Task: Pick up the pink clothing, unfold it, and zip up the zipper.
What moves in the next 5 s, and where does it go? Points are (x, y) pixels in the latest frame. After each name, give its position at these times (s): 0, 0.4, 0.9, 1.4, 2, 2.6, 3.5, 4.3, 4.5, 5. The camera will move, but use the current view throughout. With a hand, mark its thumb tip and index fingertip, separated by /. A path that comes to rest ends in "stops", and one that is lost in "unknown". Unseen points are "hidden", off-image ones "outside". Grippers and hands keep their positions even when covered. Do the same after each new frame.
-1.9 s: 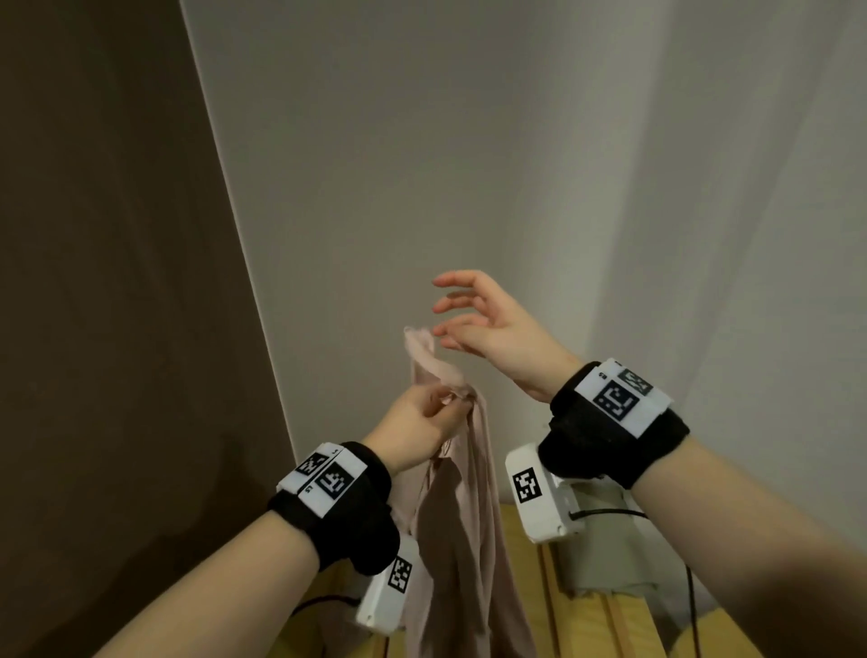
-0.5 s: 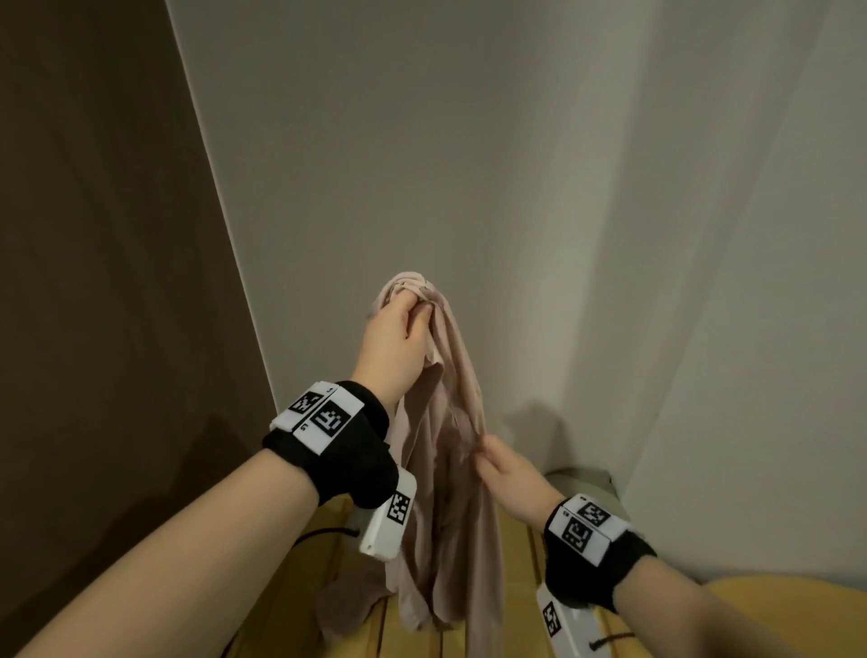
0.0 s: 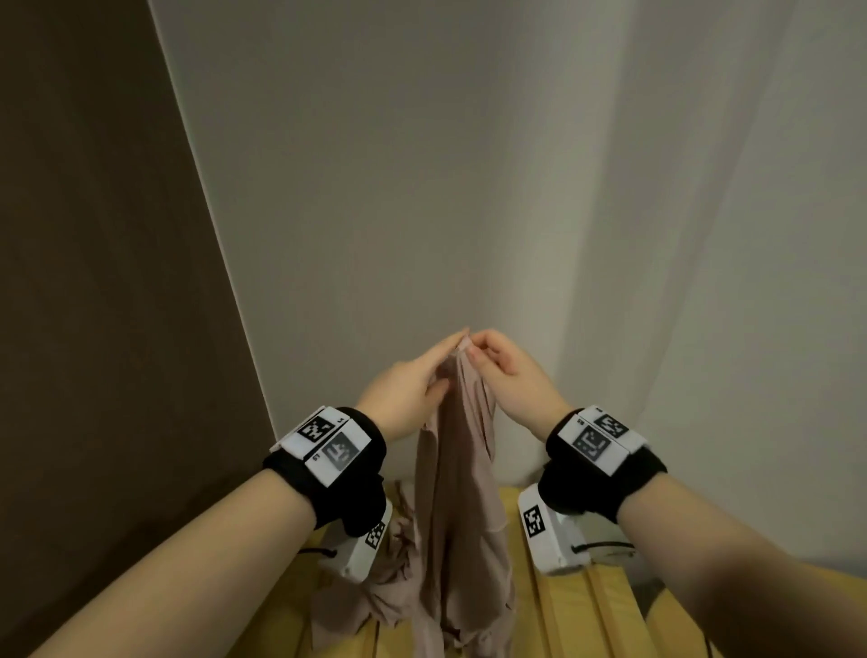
pink zip-up jacket: (454, 516) (451, 516) (444, 498) (423, 478) (475, 533) (427, 486) (424, 494) (419, 473) (429, 495) (461, 534)
left hand: (450, 376)/(469, 324) (422, 352)/(436, 343) (368, 327)/(382, 324) (257, 288)/(260, 282) (485, 407)/(478, 390) (397, 310)/(425, 308) (257, 312)/(265, 318) (233, 309)/(242, 322) (288, 324)/(296, 313) (446, 378)/(446, 383)
right hand: (467, 346)/(460, 355) (453, 383)/(460, 376) (501, 435)/(530, 436) (576, 420)/(581, 414) (459, 345)/(461, 337) (450, 477)/(436, 455) (518, 438)/(525, 417) (549, 363)/(579, 360) (536, 380)/(547, 342) (439, 367)/(455, 338)

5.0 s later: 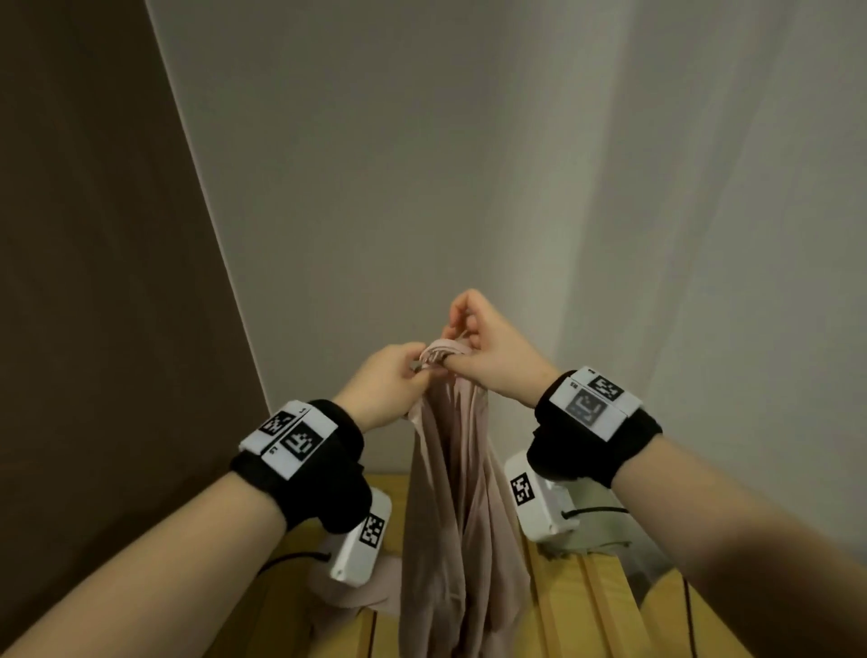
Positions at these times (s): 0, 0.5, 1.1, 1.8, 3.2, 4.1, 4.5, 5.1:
pink zip-up jacket: (457, 522) (403, 464) (387, 460) (431, 541) (428, 509) (450, 551) (458, 544) (458, 543)
left hand: (443, 367)/(443, 372) (375, 254)/(399, 240) (221, 233)/(239, 208) (321, 356)/(319, 358) (426, 379)/(431, 374) (453, 374)/(446, 392) (457, 374)/(452, 392) (450, 365)/(448, 385)
right hand: (436, 357)/(451, 327) (434, 461)/(431, 457) (554, 516)/(556, 518) (595, 464)/(595, 457) (439, 401)/(433, 398) (480, 359)/(489, 353) (477, 364)/(487, 358) (466, 378)/(483, 377)

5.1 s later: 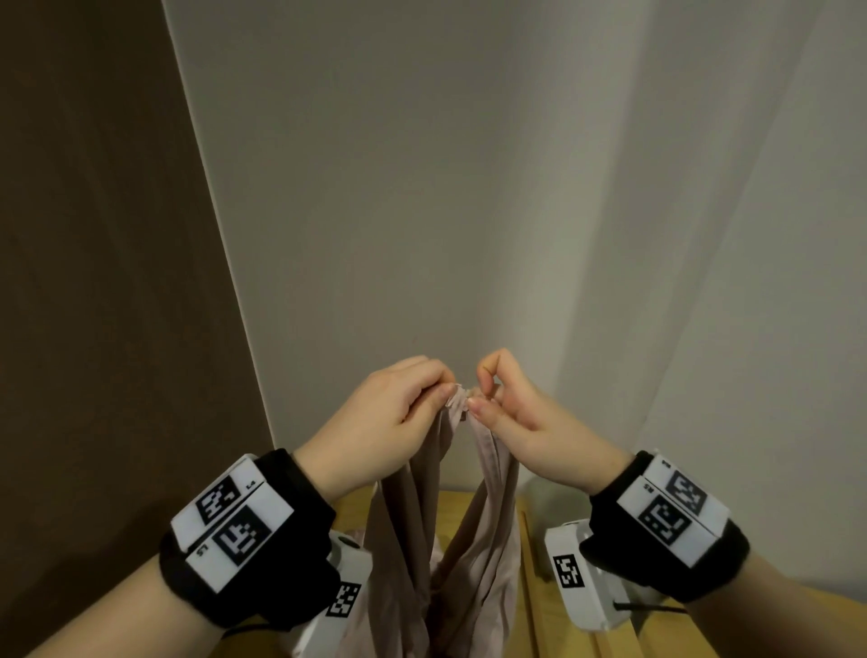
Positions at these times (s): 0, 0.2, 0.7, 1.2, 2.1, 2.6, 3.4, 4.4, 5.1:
pink zip-up jacket: (454, 570) (459, 570) (434, 533) (433, 539) (450, 553) (462, 520) (474, 503) (429, 552) (473, 528)
left hand: (451, 383)/(449, 404) (450, 387)/(447, 403) (442, 368)/(442, 379) (446, 393)/(464, 381) (459, 388)/(442, 421) (436, 435)/(426, 463) (418, 398)/(403, 425) (461, 402)/(439, 416) (415, 394)/(391, 418)
right hand: (468, 397)/(485, 397) (458, 410)/(469, 398) (449, 380)/(456, 399) (459, 375)/(437, 393) (462, 385)/(460, 399) (530, 322)/(524, 337) (613, 344)/(608, 355) (488, 439)/(482, 424) (536, 405)/(546, 418)

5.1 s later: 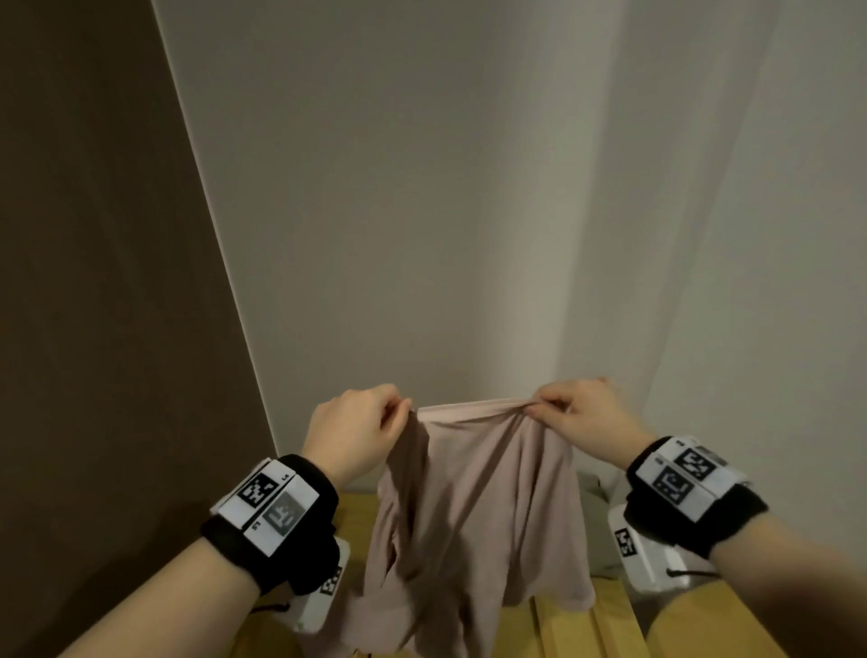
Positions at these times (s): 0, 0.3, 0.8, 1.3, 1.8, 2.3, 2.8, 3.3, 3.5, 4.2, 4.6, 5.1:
pink zip-up jacket: (467, 522) (483, 512) (485, 523) (450, 556) (474, 522) (470, 508) (456, 524) (420, 518) (417, 524) (446, 510) (462, 501) (457, 509)
left hand: (408, 395)/(386, 419) (369, 387)/(350, 413) (394, 371)/(378, 392) (455, 365)/(436, 389) (443, 451)/(452, 451) (404, 399)/(403, 418) (401, 368)/(403, 368) (387, 319)/(388, 336) (369, 332)/(383, 342) (348, 319)/(344, 323) (343, 335)/(378, 326) (370, 337)/(368, 338)
right hand: (525, 402)/(536, 414) (616, 400)/(627, 420) (615, 444)/(614, 445) (451, 432)/(458, 440) (478, 345)/(455, 349) (532, 334)/(510, 330) (530, 390)/(544, 402) (487, 468)/(488, 455) (496, 445)/(494, 448) (541, 449)/(560, 454) (566, 426)/(596, 417) (578, 384)/(597, 395)

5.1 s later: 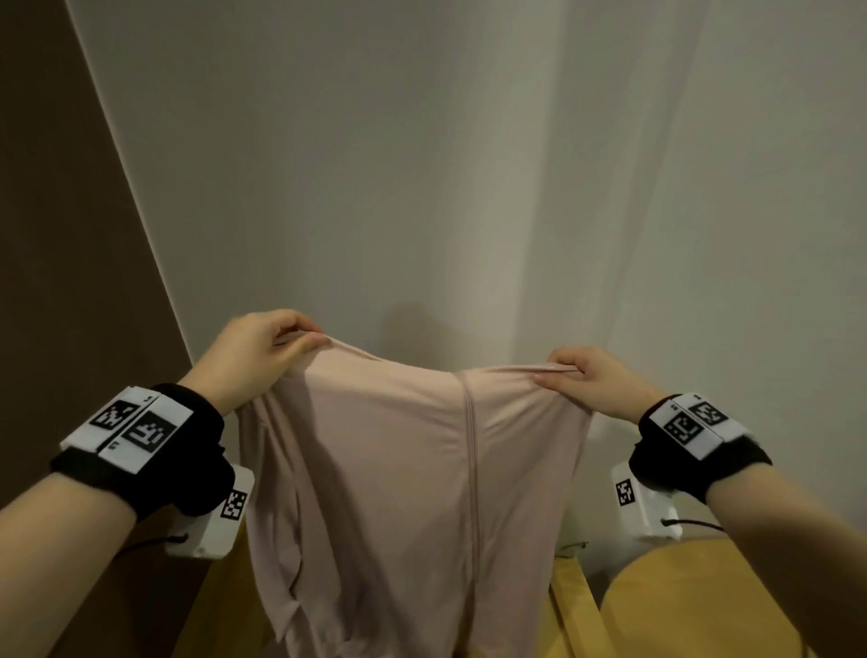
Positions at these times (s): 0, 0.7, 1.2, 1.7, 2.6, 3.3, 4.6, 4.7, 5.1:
pink zip-up jacket: (420, 509) (417, 512) (433, 514) (427, 505) (408, 523) (429, 484) (419, 640) (420, 647) (423, 648)
left hand: (324, 338)/(321, 340) (300, 338)/(314, 339) (332, 352)/(323, 346) (297, 327)/(291, 330) (344, 360)/(320, 353) (284, 351)/(280, 364) (297, 541)/(288, 540) (302, 568)/(285, 561) (311, 590)/(284, 586)
right hand: (533, 376)/(551, 386) (533, 362)/(540, 382) (560, 326)/(587, 326) (557, 342)/(552, 347) (542, 372)/(545, 377) (583, 325)/(569, 343) (546, 520)/(531, 515) (555, 538)/(534, 537) (527, 560)/(524, 568)

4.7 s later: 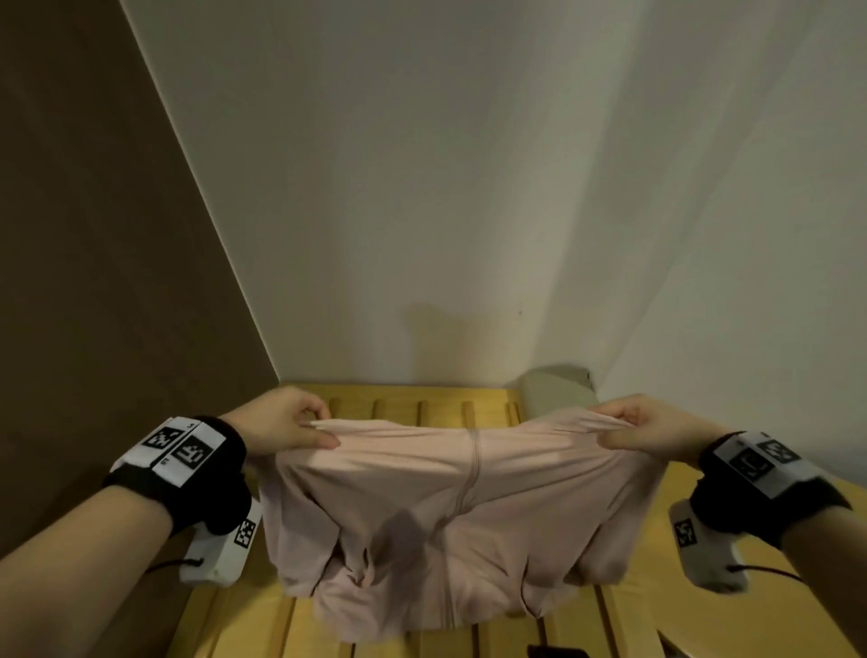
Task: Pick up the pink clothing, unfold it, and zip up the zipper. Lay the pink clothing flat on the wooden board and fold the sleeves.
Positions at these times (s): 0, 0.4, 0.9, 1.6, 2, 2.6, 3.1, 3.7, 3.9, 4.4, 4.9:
pink zip-up jacket: (454, 522) (454, 527) (440, 481) (438, 497) (438, 496) (438, 505) (435, 513) (435, 518) (435, 513) (437, 526) (433, 524)
left hand: (342, 445)/(325, 437) (350, 463)/(325, 457) (364, 398)/(352, 379) (371, 602)/(371, 548) (340, 577)/(323, 558) (345, 572)/(322, 574) (336, 608)/(320, 596) (311, 627)/(309, 632) (305, 624)/(302, 638) (288, 650)/(278, 647) (299, 584)/(306, 569)
right hand: (597, 441)/(576, 438) (560, 458)/(555, 463) (521, 400)/(520, 376) (510, 608)/(500, 542) (530, 563)/(536, 553) (537, 546)/(548, 558) (528, 597)/(543, 591) (543, 636)/(550, 636) (544, 623)/(553, 631) (557, 625)/(564, 594) (471, 587)/(457, 537)

